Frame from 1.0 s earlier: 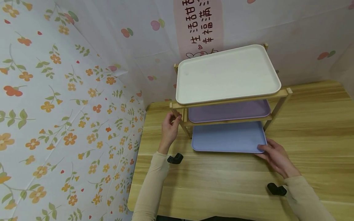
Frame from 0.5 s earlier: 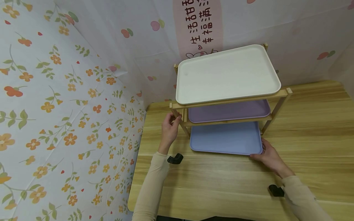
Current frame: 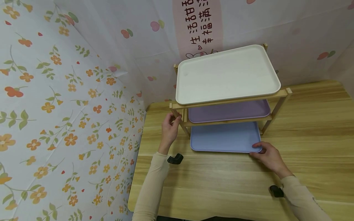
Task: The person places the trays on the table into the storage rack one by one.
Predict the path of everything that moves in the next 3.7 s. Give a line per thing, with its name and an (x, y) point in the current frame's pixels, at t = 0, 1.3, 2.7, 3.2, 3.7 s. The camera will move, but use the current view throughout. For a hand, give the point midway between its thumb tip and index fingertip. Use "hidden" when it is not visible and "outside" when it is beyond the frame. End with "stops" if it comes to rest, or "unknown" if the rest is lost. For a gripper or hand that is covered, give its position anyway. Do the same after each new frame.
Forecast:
blue plastic tray: (225, 134) (225, 131) (222, 126) stops
right hand: (254, 151) (253, 149) (250, 135) (250, 132) (250, 131)

